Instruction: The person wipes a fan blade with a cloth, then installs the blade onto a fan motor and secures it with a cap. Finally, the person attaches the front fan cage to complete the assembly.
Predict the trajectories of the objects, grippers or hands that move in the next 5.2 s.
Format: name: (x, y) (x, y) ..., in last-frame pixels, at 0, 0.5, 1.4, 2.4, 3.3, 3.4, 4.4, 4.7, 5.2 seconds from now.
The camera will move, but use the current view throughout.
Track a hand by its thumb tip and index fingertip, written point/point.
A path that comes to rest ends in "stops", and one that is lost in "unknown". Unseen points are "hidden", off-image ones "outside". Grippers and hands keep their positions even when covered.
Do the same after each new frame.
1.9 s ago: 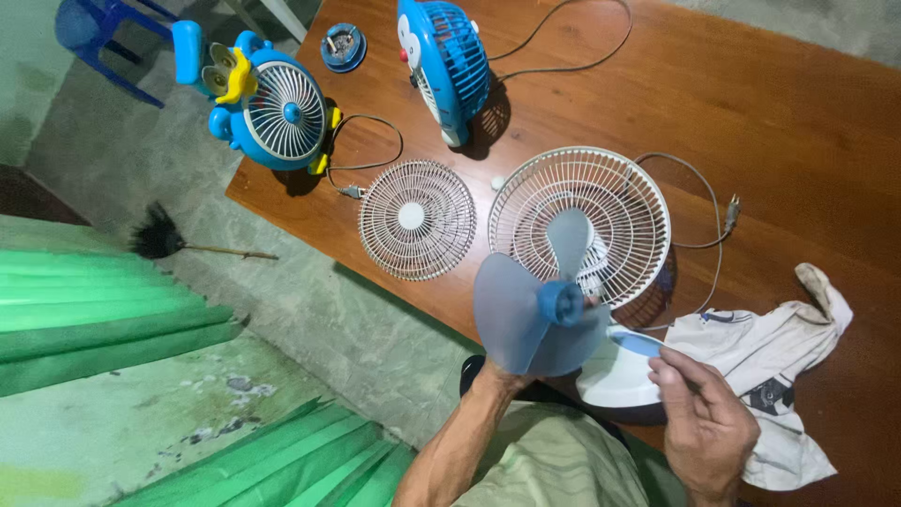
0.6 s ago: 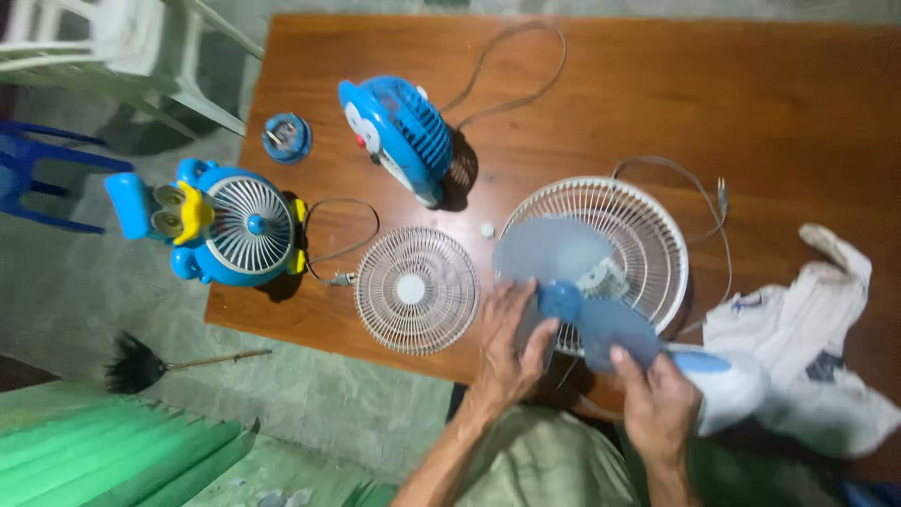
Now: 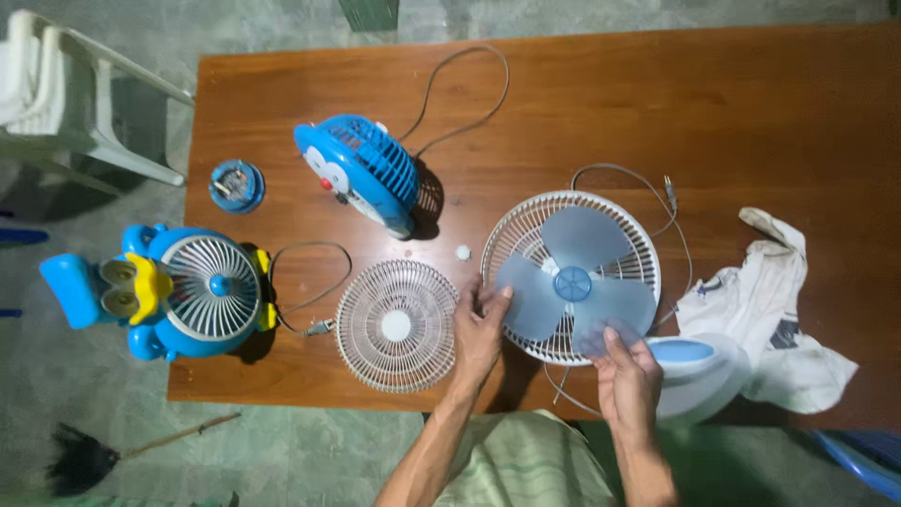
translucent blue fan blade: (572, 284) (572, 275) (537, 299) (546, 294) (567, 278) stops
left hand: (506, 290)/(482, 273) (539, 295)/(487, 253) (531, 300)/(508, 256) (548, 305)/(529, 274) (562, 267)/(553, 268) stops
right hand: (610, 333)/(609, 318) (615, 332)/(612, 327) (601, 349)/(588, 332) (578, 348)/(585, 332) (596, 322)/(593, 314) stops

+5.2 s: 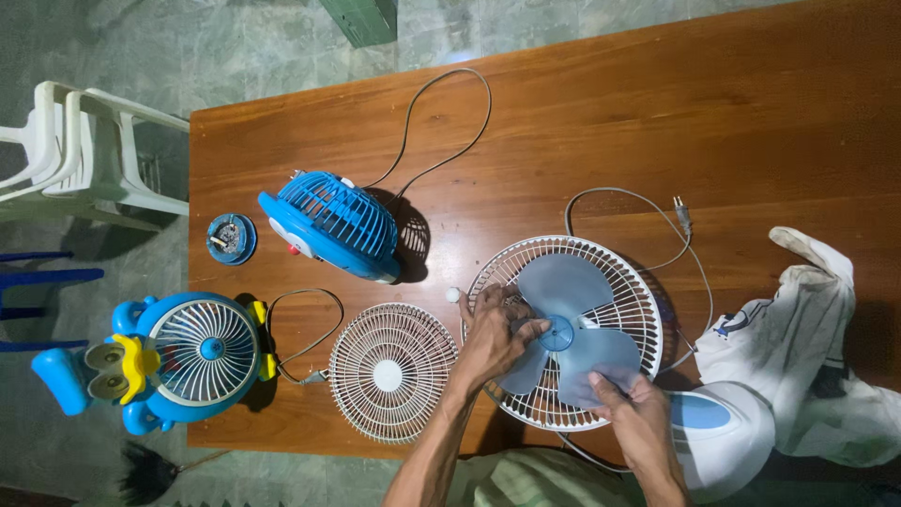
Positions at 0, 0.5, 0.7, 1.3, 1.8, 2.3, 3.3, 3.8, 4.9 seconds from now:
right hand: (595, 377)/(594, 371) (600, 370)/(616, 359) (600, 357)/(616, 344) (599, 353)/(605, 343) (598, 355)/(605, 344) (598, 354)/(604, 348) (598, 355)/(601, 347) (603, 349)/(610, 344) (546, 358)/(572, 322)

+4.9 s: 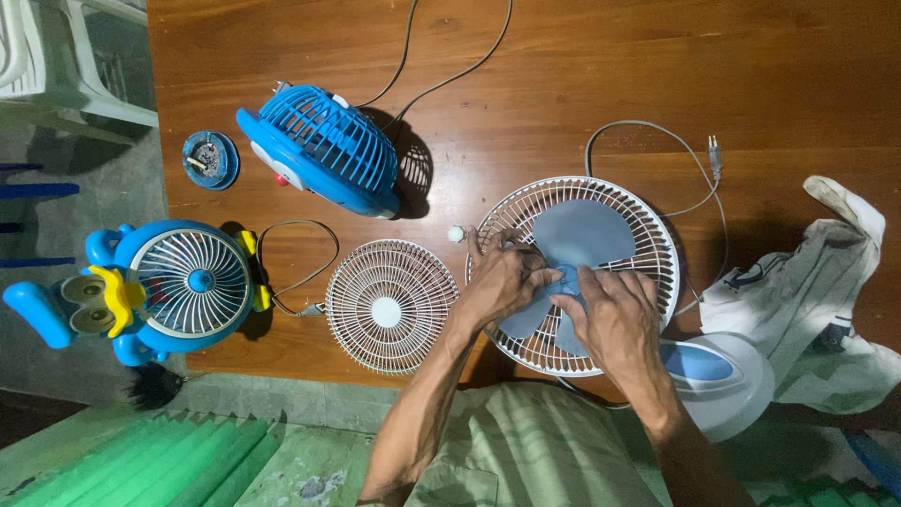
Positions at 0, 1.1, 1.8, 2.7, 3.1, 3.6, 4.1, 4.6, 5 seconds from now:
translucent blue fan blade: (566, 279) (566, 344) (532, 425) (523, 423) (538, 411) (558, 326) (571, 290) stops
left hand: (559, 278)/(556, 272) (544, 357)/(540, 337) (498, 423)/(510, 420) (488, 417)/(500, 410) (513, 403)/(531, 384) (543, 329)/(547, 300) (559, 289)/(556, 271) (561, 287)/(555, 270) (565, 289)/(563, 263)
right hand: (552, 304)/(582, 267) (592, 369)/(598, 350) (559, 461)/(563, 439) (550, 456)/(554, 440) (567, 442)/(568, 427) (581, 347)/(589, 331) (596, 305)/(603, 294) stops

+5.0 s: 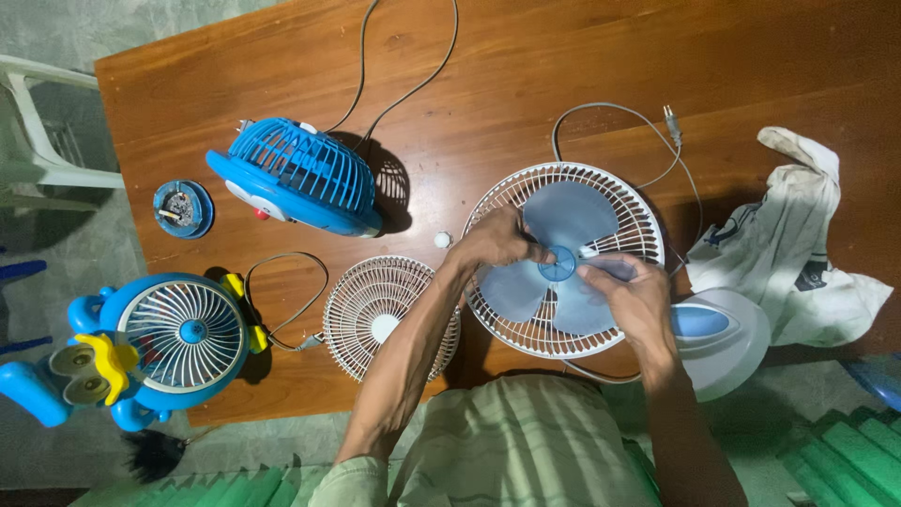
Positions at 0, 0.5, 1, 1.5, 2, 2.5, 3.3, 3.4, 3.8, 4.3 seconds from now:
left hand: (552, 265)/(546, 242) (546, 258)/(535, 237) (546, 250)/(531, 228) (544, 248)/(526, 227) (554, 268)/(549, 257) (545, 269)/(547, 255) (546, 274)/(543, 253) (545, 269)/(543, 254) (547, 268)/(545, 256) (550, 265)/(550, 254)
right hand: (583, 271)/(588, 261) (580, 271)/(588, 257) (552, 279)/(568, 247) (550, 275)/(565, 245) (587, 281)/(598, 251) (594, 282)/(610, 254) (586, 291)/(592, 288) (593, 282)/(599, 283) (599, 273)/(610, 273) (559, 435)/(579, 436)

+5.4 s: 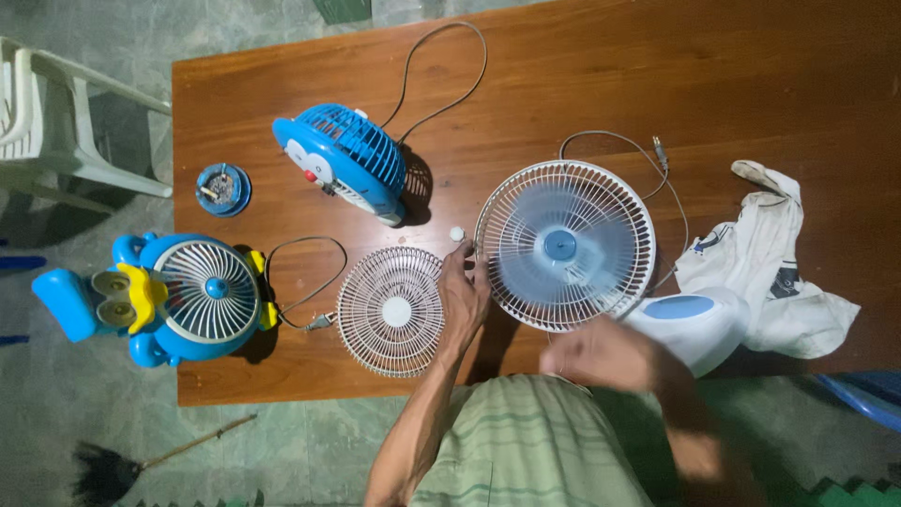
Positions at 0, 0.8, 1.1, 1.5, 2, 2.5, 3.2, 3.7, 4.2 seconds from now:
left hand: (481, 253)/(468, 238) (480, 264)/(472, 252) (478, 263)/(472, 254) (479, 269)/(477, 262) (477, 269)/(477, 268) (475, 271)/(474, 271) (474, 269)/(475, 271) (474, 269)/(475, 272) (467, 268)/(479, 276)
right hand: (558, 365)/(566, 375) (603, 275)/(613, 260) (601, 269)/(617, 220) (602, 255)/(602, 203) (597, 280)/(582, 266) (618, 247)/(600, 241) (586, 258)/(600, 215) (583, 253)/(588, 222) (580, 240)/(560, 223)

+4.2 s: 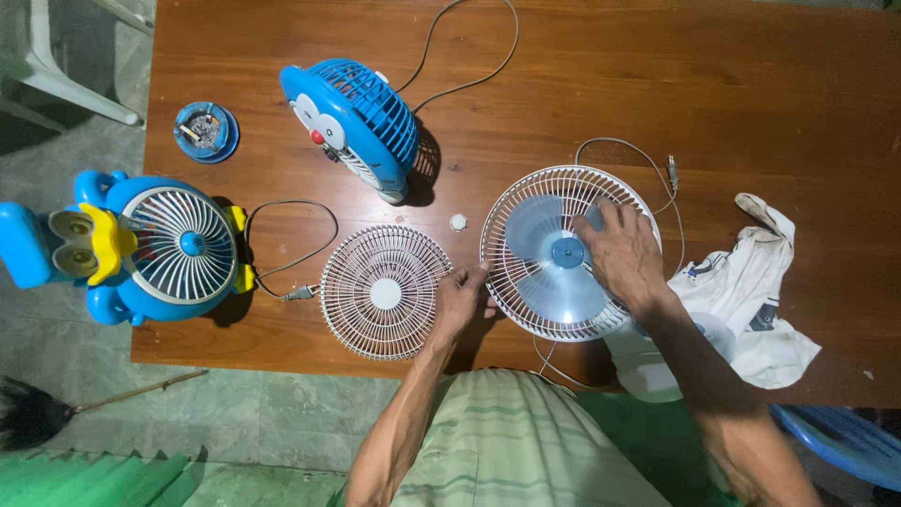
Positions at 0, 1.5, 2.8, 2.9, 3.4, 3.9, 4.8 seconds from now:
translucent blue fan blade: (567, 252) (571, 259) (593, 244) stops
small white blade cap: (458, 221) (463, 227) (527, 272) (538, 277) (629, 306) (724, 277) (740, 259)
white cloth with dark print: (743, 296) (743, 296) (743, 296) (743, 296) (743, 296) (752, 288) (862, 315)
left hand: (485, 264)/(494, 272) (465, 247)/(456, 236) (545, 282)/(535, 257) (559, 291)/(549, 265) (668, 330)/(657, 297) (796, 293)/(769, 263) (822, 275)/(808, 249)
right hand: (606, 250)/(586, 230) (592, 268)/(606, 230) (626, 298)/(632, 281) (639, 308)/(645, 293) (791, 327)/(796, 311) (822, 202)/(824, 193) (851, 271)/(854, 249)

